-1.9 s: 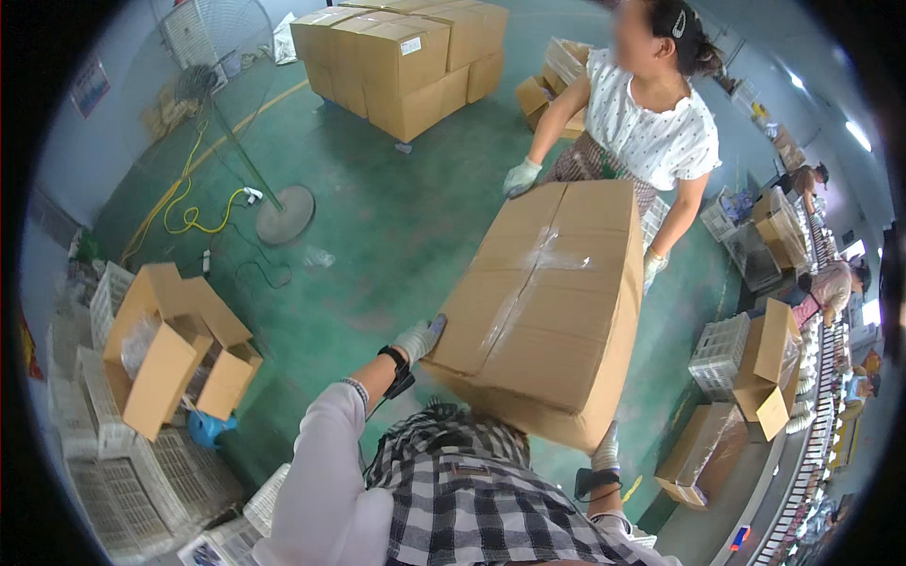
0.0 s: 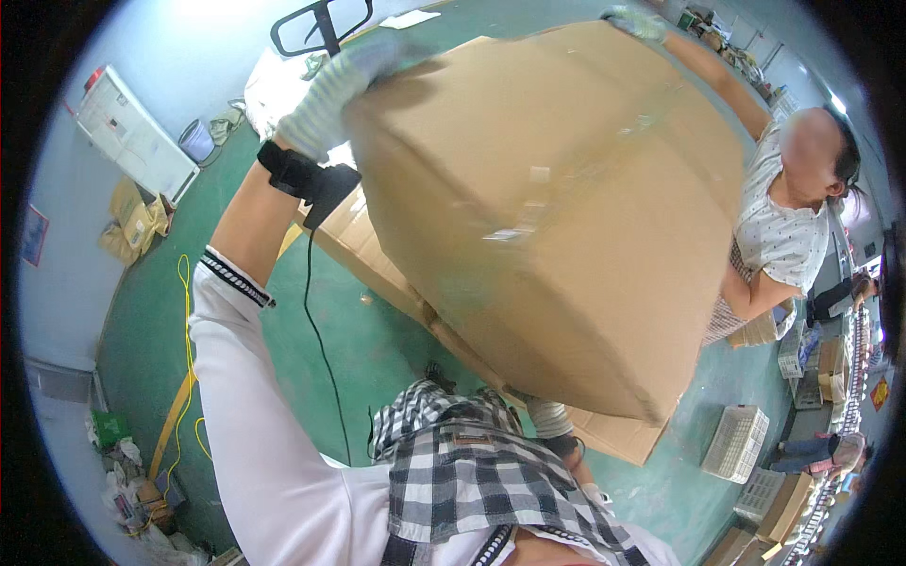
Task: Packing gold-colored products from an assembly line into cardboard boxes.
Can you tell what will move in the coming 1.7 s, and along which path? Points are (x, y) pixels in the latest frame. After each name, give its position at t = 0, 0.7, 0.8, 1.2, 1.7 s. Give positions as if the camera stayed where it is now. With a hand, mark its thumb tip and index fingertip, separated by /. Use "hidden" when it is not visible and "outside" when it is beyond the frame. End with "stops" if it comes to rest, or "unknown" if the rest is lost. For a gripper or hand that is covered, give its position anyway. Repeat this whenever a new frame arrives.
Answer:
large taped cardboard box: (545, 219) (617, 282) (616, 273) (578, 248) (530, 265)
left hand: (374, 49)/(405, 49) (509, 133)/(552, 138) (497, 114)/(538, 119) (386, 99)/(407, 95) (317, 151)/(334, 125)

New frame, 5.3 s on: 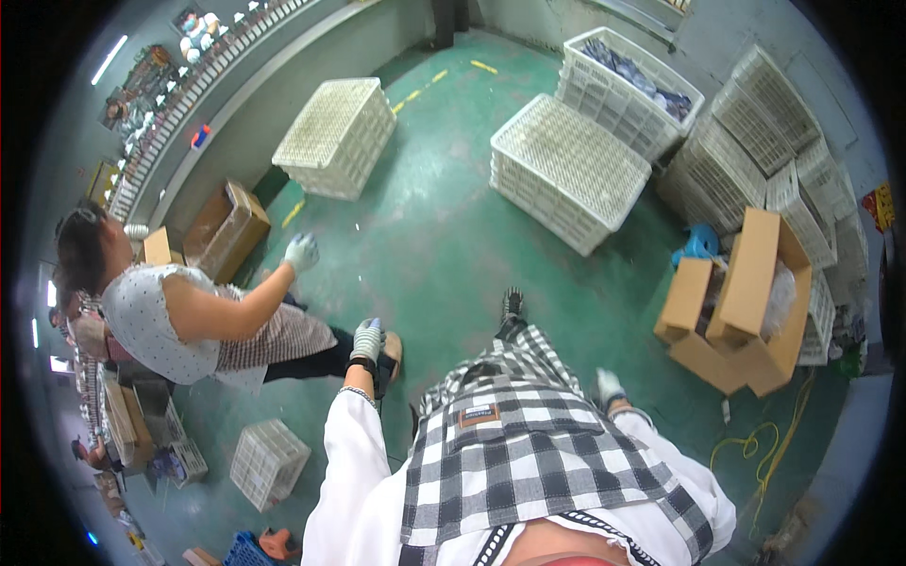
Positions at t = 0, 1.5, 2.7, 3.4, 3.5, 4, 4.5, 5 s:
stack of gold cups: hidden (381, 80) (536, 194) (520, 174) (522, 174) (499, 203) (671, 341) (616, 341)
left hand: (380, 317)/(381, 317) (434, 380)/(433, 381) (493, 199)/(512, 200) (443, 183)/(454, 189) (448, 181)/(460, 190) (445, 226)/(472, 215) (618, 362)/(628, 351) (605, 477)/(594, 457)
right hand: (596, 375)/(594, 373) (544, 203)/(549, 204) (529, 177)/(529, 159) (477, 128)/(470, 103) (479, 128)/(474, 104) (486, 165)/(460, 149) (725, 318)/(700, 296) (772, 426)/(748, 401)

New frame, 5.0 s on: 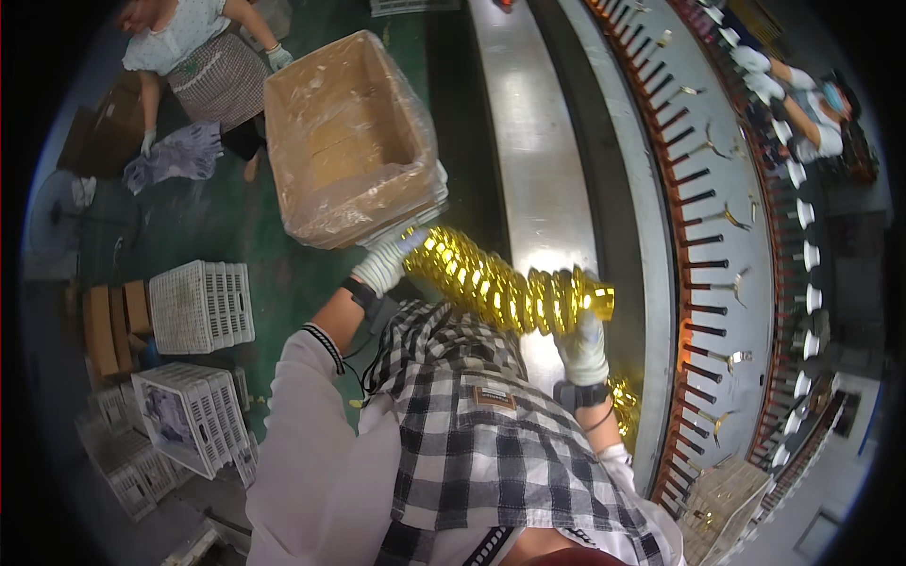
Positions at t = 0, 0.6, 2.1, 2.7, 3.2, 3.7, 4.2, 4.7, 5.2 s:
stack of gold cups: (503, 289) (390, 181) hidden hidden hidden hidden hidden hidden hidden
stack of gold cups: (573, 104) (573, 104) (573, 104) (664, 278) (652, 255) (636, 250) (648, 253) (658, 277) (647, 224)
short stack of gold cups: (557, 106) (557, 106) (557, 106) (657, 255) (640, 237) (620, 232) (618, 240) (618, 240) hidden
left hand: (424, 234)/(432, 232) (347, 187)/(365, 192) (448, 177)/(438, 171) (672, 260)/(666, 233) (654, 240)/(651, 224) (626, 247)/(618, 217) (619, 253)/(594, 223) (628, 275)/(635, 291) (616, 233)/(606, 251)
right hand: (597, 318)/(582, 275) (432, 110)/(427, 115) (564, 196)/(558, 186) (673, 276)/(689, 259) (668, 245)/(678, 245) (649, 248)/(656, 236) (650, 255)/(656, 244) (655, 288)/(662, 273) (668, 203)/(661, 195)

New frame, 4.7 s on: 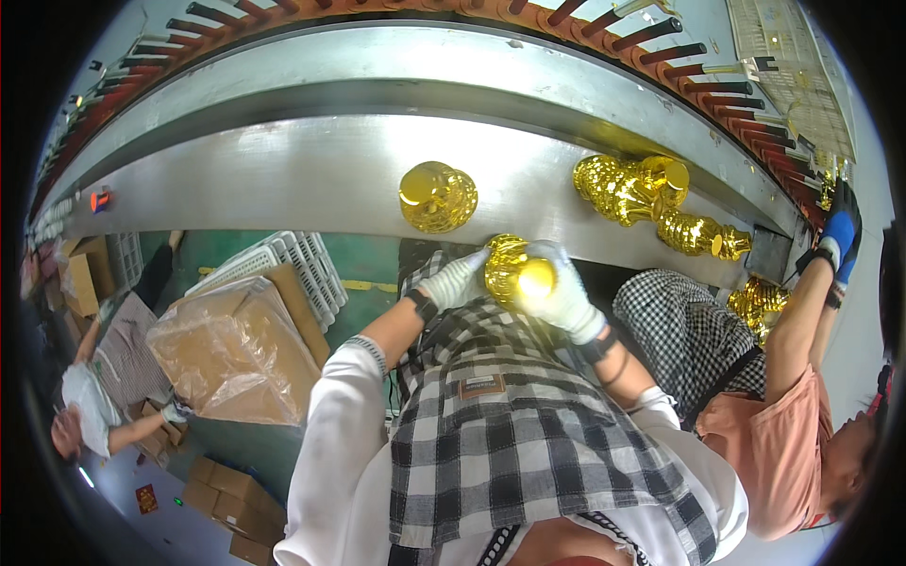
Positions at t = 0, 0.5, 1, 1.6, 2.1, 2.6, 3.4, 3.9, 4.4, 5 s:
stack of gold cups: (517, 273) (438, 191) (454, 192) (450, 271) (272, 207) (321, 245) (348, 238) (304, 274) stops
stack of gold cups: hidden hidden hidden hidden hidden hidden hidden hidden (628, 101) (579, 156)
left hand: (483, 242)/(511, 243) (417, 219)/(433, 219) (437, 207)/(463, 203) (404, 266)/(426, 247) (257, 246)/(271, 236) (309, 283)/(319, 299) (332, 267)/(319, 266) (259, 252)/(256, 249) (473, 158)/(461, 144) (528, 160)/(539, 175)
right hand: (518, 297)/(528, 248) (440, 188)/(430, 133) (453, 188)/(452, 140) (557, 201)/(529, 175) (267, 182)/(265, 170) (318, 192)/(330, 201) (339, 215)/(345, 210) (365, 189)/(360, 175) (617, 119)/(655, 109) (580, 148)/(595, 134)

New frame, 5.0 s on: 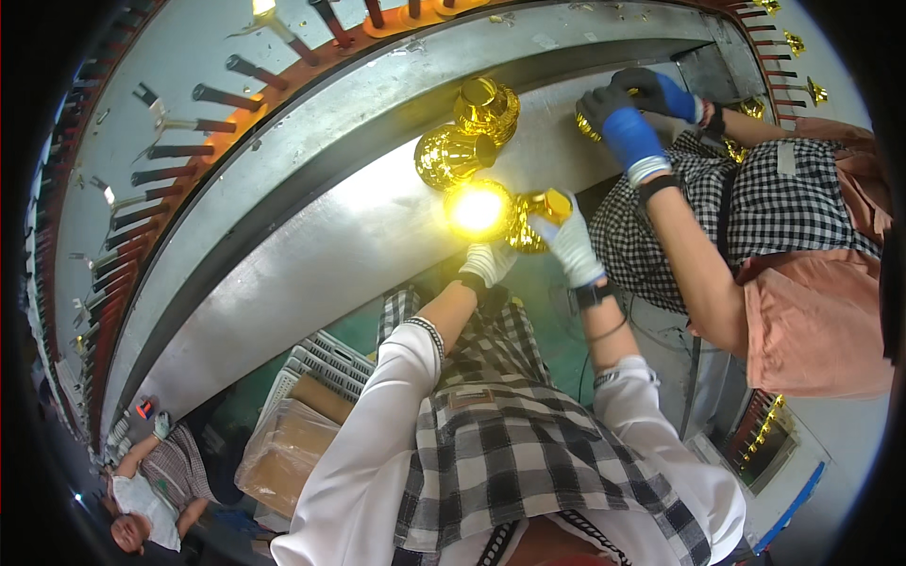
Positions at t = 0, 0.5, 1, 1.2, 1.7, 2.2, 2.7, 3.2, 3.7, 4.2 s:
stack of gold cups: (535, 221) (553, 299) (491, 229) (506, 235) (423, 311) (430, 319) (329, 399) (267, 367) (296, 344) (280, 335)
left hand: (488, 225)/(505, 232) (485, 279)/(512, 267) (429, 219)/(465, 212) (438, 214)/(465, 211) (380, 284)/(414, 266) (361, 302)/(371, 291) (275, 375)/(283, 357) (281, 383)/(298, 380) (285, 355)/(286, 359) (297, 324)/(280, 319)
right hand: (532, 220)/(547, 194) (559, 344)/(588, 272) (482, 247)/(500, 189) (501, 258)/(520, 205) (428, 350)/(425, 294) (496, 320)/(483, 282) (370, 386)/(347, 343) (235, 331)/(244, 332) (307, 263)/(303, 253) (279, 302)/(284, 285)

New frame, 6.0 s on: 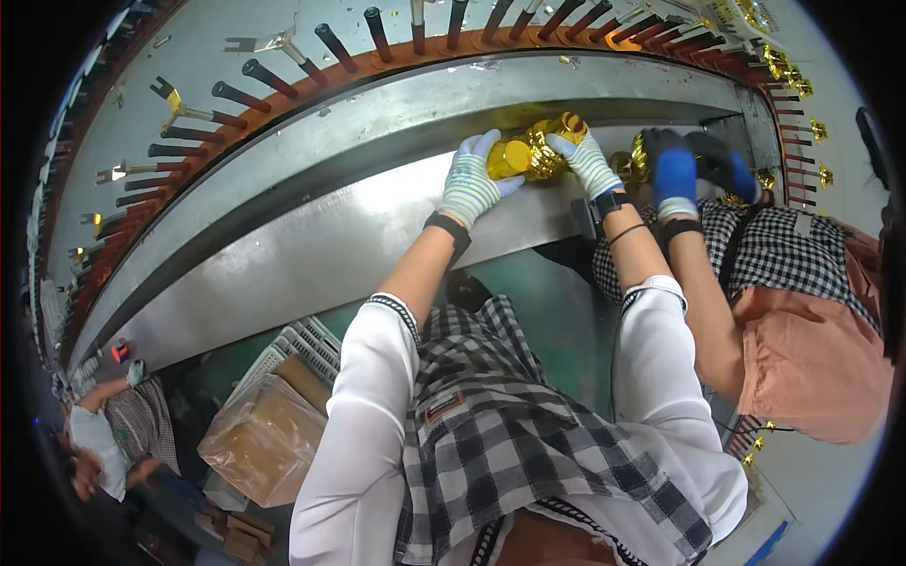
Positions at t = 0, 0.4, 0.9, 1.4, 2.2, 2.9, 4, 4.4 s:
stack of gold cups: (556, 143) (434, 233) (443, 278) (458, 232) (456, 280) (416, 287) (295, 380) (286, 389)
short stack of gold cups: (510, 158) (387, 237) (384, 242) hidden hidden hidden hidden hidden
left hand: (518, 183)/(494, 135) (406, 256)/(370, 215) (406, 282)/(431, 279) (401, 256)/(400, 249) (403, 271)/(430, 261) (319, 306)/(339, 281) (295, 408)/(294, 410) (289, 397)/(282, 399)
right hand: (545, 138)/(554, 120) (433, 249)/(437, 214) (438, 294)/(441, 255) (459, 254)/(462, 205) (462, 309)/(455, 260) (472, 315)/(464, 244) (262, 357)/(270, 349) (269, 380)/(259, 377)

